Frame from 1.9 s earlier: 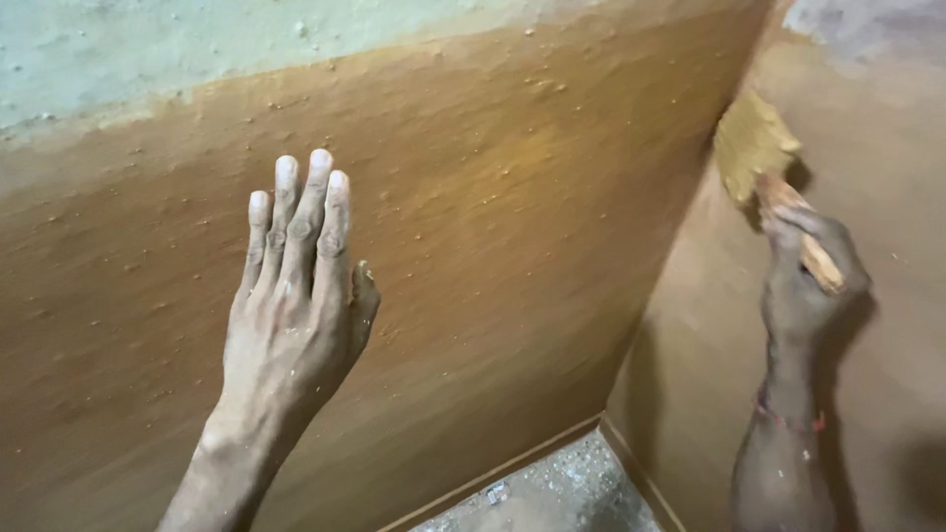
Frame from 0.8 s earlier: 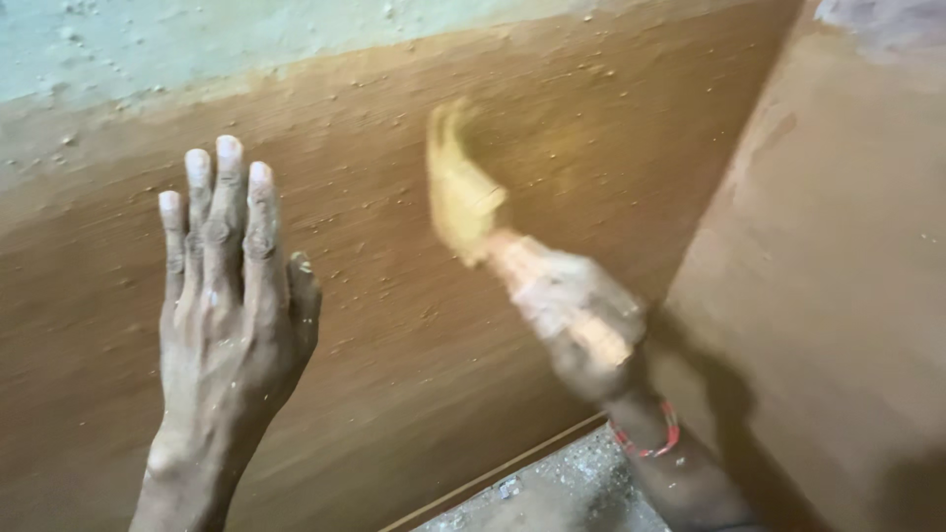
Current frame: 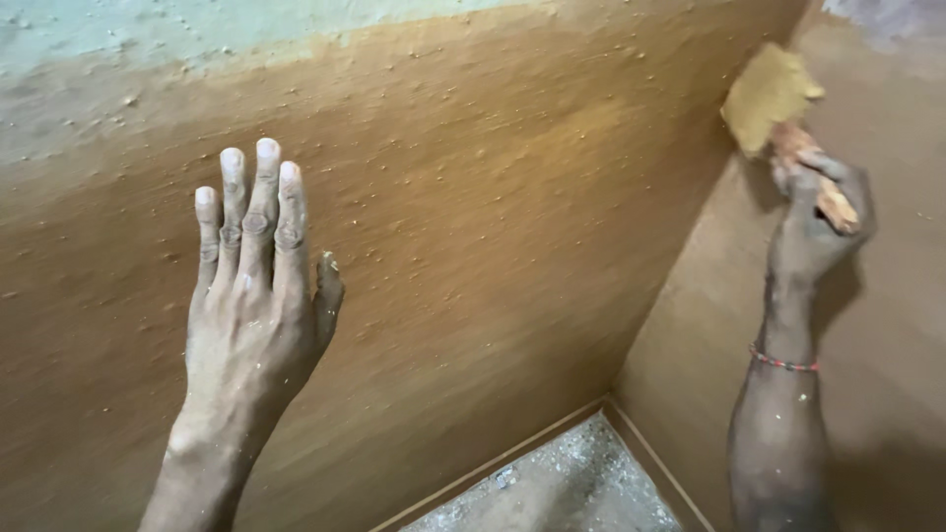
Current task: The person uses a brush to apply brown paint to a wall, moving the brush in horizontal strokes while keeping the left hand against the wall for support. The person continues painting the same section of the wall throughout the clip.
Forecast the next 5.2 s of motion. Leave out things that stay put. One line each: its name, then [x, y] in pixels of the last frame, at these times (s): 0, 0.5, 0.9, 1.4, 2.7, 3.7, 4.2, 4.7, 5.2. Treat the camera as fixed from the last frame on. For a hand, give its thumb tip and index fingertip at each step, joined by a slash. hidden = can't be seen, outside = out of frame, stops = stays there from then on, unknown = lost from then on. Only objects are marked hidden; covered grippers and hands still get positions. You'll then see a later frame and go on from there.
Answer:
wide paintbrush with wooden handle: [782, 126] [424, 279] [703, 175] [281, 334] [624, 250] [393, 289] outside [440, 305] [198, 461]
left hand: [322, 264]/[280, 170] [293, 263]/[243, 167] [199, 260]/[113, 170] [132, 286]/[54, 191] [176, 386]/[54, 319] outside outside outside outside
right hand: [802, 177]/[801, 173] [503, 332]/[499, 323] [729, 232]/[729, 230] [384, 399]/[385, 385] [647, 311]/[646, 308] [444, 365]/[439, 363] outside [476, 384]/[471, 379] outside/[236, 531]

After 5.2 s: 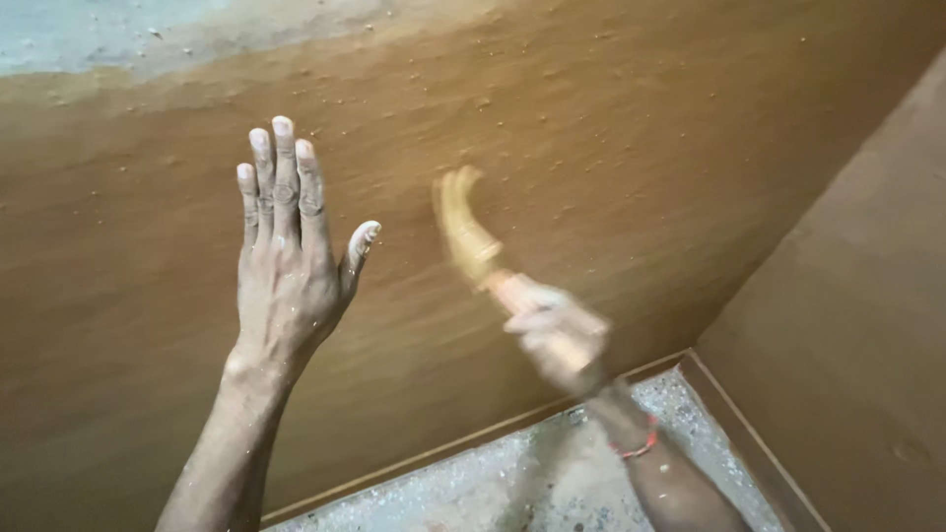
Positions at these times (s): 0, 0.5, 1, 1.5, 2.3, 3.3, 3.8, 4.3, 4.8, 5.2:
wide paintbrush with wooden handle: [488, 267] [683, 210] [315, 335] [516, 277] [513, 236] [507, 177] [26, 310] [286, 237] outside [284, 298]
left hand: [375, 228]/[299, 144] [334, 242]/[257, 165] [228, 264]/[111, 182] [86, 287]/outside [50, 256]/outside [121, 314]/outside [87, 357]/outside outside outside outside
right hand: [528, 329]/[520, 321] [697, 266]/[694, 257] [363, 389]/[351, 388] [524, 327]/[522, 320] [528, 298]/[525, 294] [518, 244]/[518, 237] [122, 389]/[91, 382] [315, 313]/[300, 305] outside [310, 379]/[299, 367]

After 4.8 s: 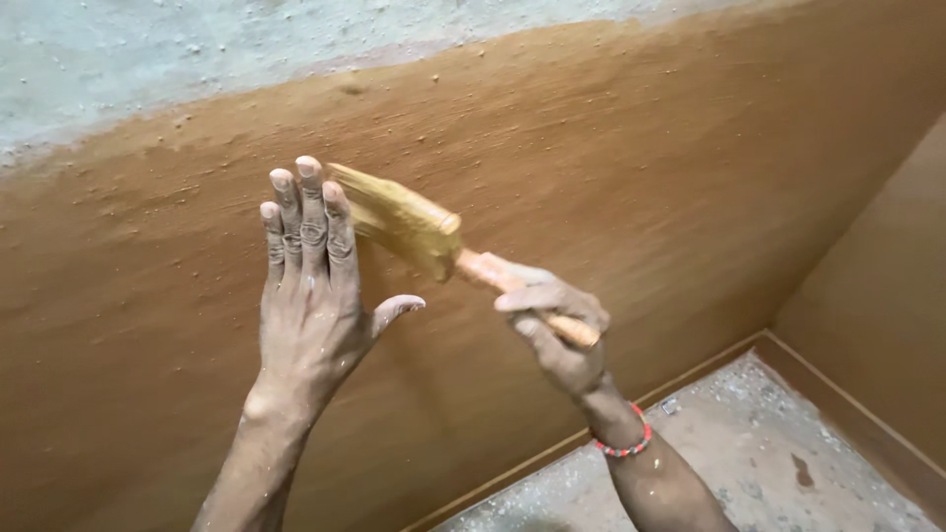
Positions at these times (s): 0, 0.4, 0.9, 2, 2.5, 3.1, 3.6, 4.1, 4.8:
wide paintbrush with wooden handle: [442, 251] [735, 176] [509, 294] [554, 280] [688, 167] [479, 209] [282, 272] [479, 258] [374, 350]
left hand: [416, 313]/[327, 188] [391, 323]/[304, 206] [405, 272]/[342, 176] [425, 261]/[380, 173] [364, 273]/[295, 181] [165, 310]/[1, 232] [164, 375]/outside [178, 394]/[5, 282] [239, 375]/[89, 269]
right hand: [517, 307]/[507, 297] [757, 236]/[757, 224] [572, 348]/[561, 341] [607, 335]/[597, 325] [703, 225]/[700, 215] [535, 271]/[527, 266] [316, 372]/[312, 356] [519, 338]/[510, 326] [437, 421]/[423, 416]

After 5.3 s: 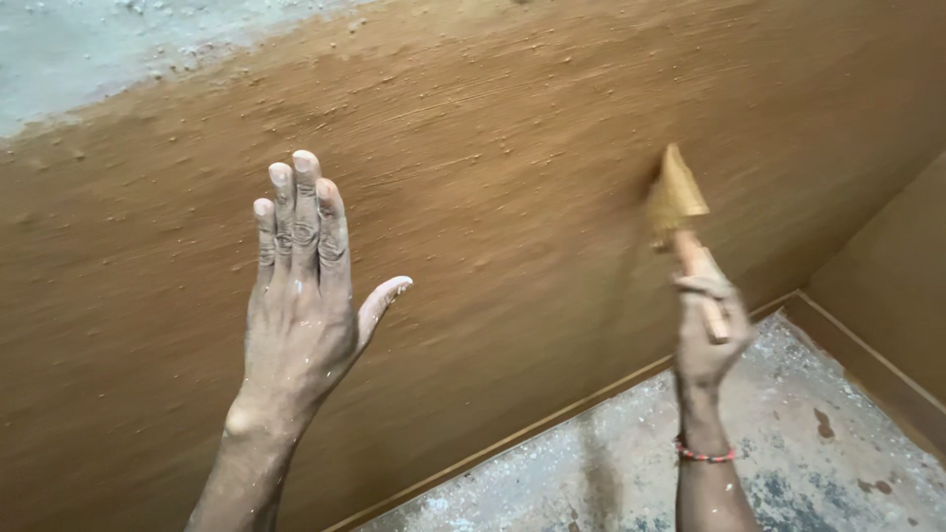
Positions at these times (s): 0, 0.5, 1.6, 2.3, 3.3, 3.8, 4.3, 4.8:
wide paintbrush with wooden handle: [681, 226] [554, 276] [762, 189] [769, 138] [912, 50] [758, 111] outside [799, 120]
left hand: [408, 289]/[319, 183] [426, 283]/[347, 175] [443, 240]/[360, 130] [475, 206]/[393, 83] [575, 175]/[526, 26] [624, 180]/[605, 46] [660, 176]/[658, 49] [726, 181]/[742, 66]
right hand: [689, 290]/[684, 283] [604, 342]/[600, 335] [771, 249]/[781, 239] [808, 185]/[825, 176] [934, 103]/outside [810, 169]/[823, 164] outside [866, 164]/[884, 156]

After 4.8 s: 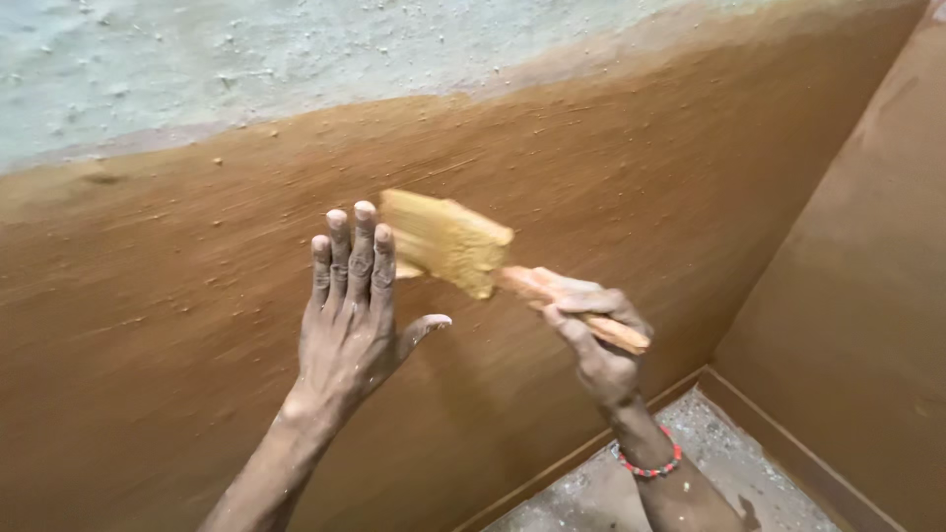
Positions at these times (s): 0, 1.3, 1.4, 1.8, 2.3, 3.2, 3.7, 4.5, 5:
wide paintbrush with wooden handle: [486, 267] [634, 230] [699, 216] [640, 234] [714, 211] [715, 210] [732, 198] [825, 124] [773, 126]
left hand: [444, 324]/[377, 229] [474, 311]/[428, 219] [474, 312]/[429, 221] [488, 299]/[444, 206] [512, 285]/[478, 192] [576, 260]/[553, 173] [609, 250]/[592, 166] [629, 238]/[621, 157] [614, 235]/[605, 151]
right hand: [556, 311]/[566, 305] [677, 273]/[678, 266] [722, 258]/[726, 257] [672, 275]/[676, 273] [746, 253]/[747, 249] [753, 245]/[750, 241] [755, 240]/[755, 233] [833, 163]/[836, 159] [810, 164]/[815, 161]

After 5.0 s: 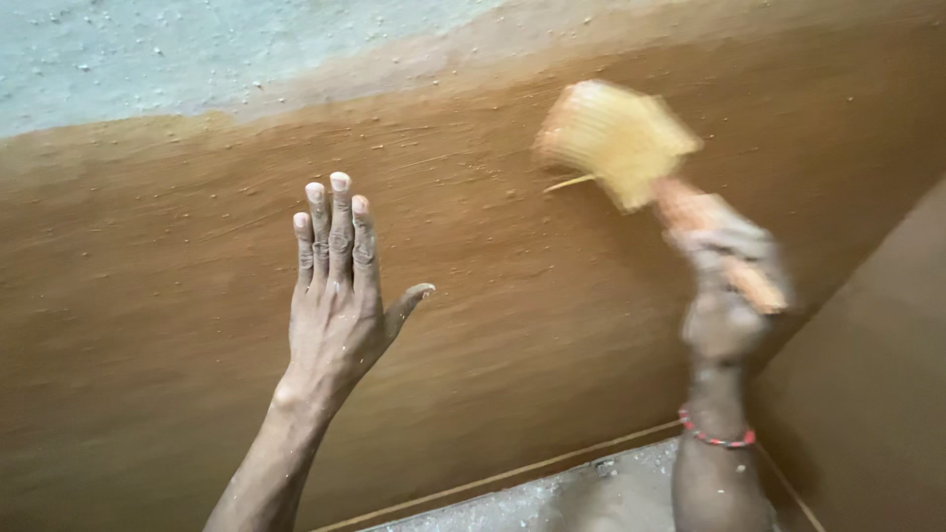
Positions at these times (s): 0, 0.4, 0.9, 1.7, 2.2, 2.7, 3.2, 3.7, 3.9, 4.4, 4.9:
wide paintbrush with wooden handle: [658, 179] [706, 161] [447, 239] [433, 309] [634, 263] [515, 321] [778, 257] [620, 271] [736, 233] [686, 228] [870, 203]
right hand: [700, 241]/[707, 238] [715, 228]/[712, 223] [499, 293]/[497, 288] [473, 374]/[474, 365] [654, 321]/[652, 316] [555, 375]/[551, 369] [776, 310]/[772, 306] [675, 323]/[674, 321] [767, 287]/[767, 284] [720, 286]/[722, 284] [854, 256]/[862, 258]

